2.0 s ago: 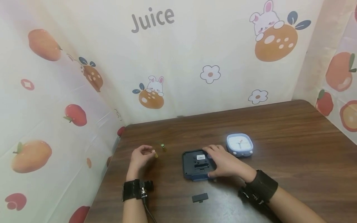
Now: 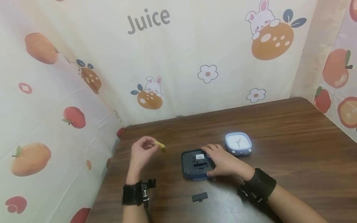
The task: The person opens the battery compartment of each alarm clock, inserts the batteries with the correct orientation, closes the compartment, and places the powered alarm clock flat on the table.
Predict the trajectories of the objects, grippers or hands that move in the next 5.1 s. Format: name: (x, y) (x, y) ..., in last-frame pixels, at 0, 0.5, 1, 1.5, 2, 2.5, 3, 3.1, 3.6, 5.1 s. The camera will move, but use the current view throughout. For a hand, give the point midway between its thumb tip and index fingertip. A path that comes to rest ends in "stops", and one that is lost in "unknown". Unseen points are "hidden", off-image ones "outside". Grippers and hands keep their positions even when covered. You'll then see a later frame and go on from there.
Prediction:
yellow battery: (160, 144) (177, 149) (187, 154) (194, 159) (198, 162) (200, 163) stops
left hand: (156, 145) (174, 150) (184, 155) (192, 159) (197, 163) (198, 164) (198, 166) (198, 167) (198, 167) (192, 163)
right hand: (204, 162) (205, 162) (205, 162) (205, 162) (205, 162) (205, 162) (205, 162) (204, 162) (204, 162) (199, 172)

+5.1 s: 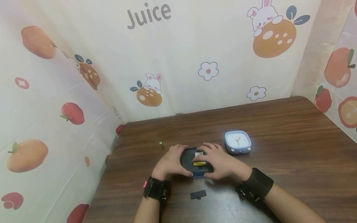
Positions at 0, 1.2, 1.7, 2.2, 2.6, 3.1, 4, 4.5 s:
right hand: (198, 170) (198, 170) (197, 171) (197, 172) (198, 172) (201, 172) (197, 174) (196, 195)

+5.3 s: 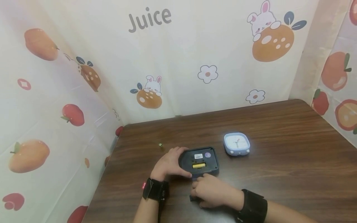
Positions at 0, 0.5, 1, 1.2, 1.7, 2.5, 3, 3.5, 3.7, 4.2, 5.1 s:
black battery cover: (194, 198) (195, 197) (195, 197) (194, 197) (195, 196) (193, 191) (197, 175) (197, 163) (197, 164) stops
right hand: (197, 206) (199, 202) (198, 201) (198, 199) (198, 199) (199, 193) (204, 173) (206, 167) (205, 168) stops

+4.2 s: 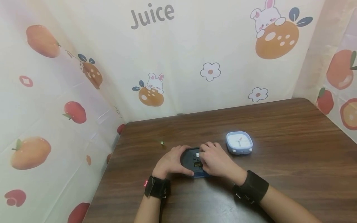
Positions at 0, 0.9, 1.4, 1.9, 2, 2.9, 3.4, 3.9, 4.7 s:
right hand: (205, 167) (204, 166) (203, 167) (200, 165) (199, 163) (199, 157) (198, 157) (198, 163) (197, 157)

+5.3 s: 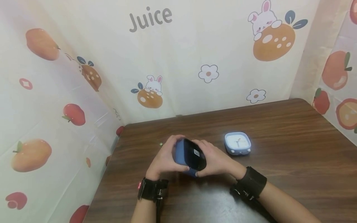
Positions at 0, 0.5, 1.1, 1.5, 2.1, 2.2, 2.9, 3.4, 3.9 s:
dark blue rectangular alarm clock: (190, 157) (191, 157) (192, 158) (195, 158) (197, 159) (197, 159) (195, 157) (194, 155) (194, 154)
left hand: (187, 152) (189, 151) (193, 150) (193, 153) (197, 162) (197, 162) (194, 159) (190, 159) (188, 157)
right hand: (193, 158) (193, 156) (194, 154) (196, 154) (196, 154) (196, 154) (198, 151) (200, 151) (203, 151)

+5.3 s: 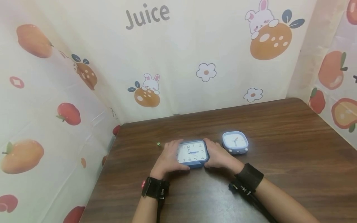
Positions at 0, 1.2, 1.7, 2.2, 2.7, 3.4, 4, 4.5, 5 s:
left hand: (187, 154) (217, 154) (233, 145) (233, 142) (233, 142) (235, 145) (238, 149) stops
right hand: (205, 153) (234, 134) (246, 134) (246, 138) (244, 143) (244, 144) (242, 144) (238, 144) (235, 145)

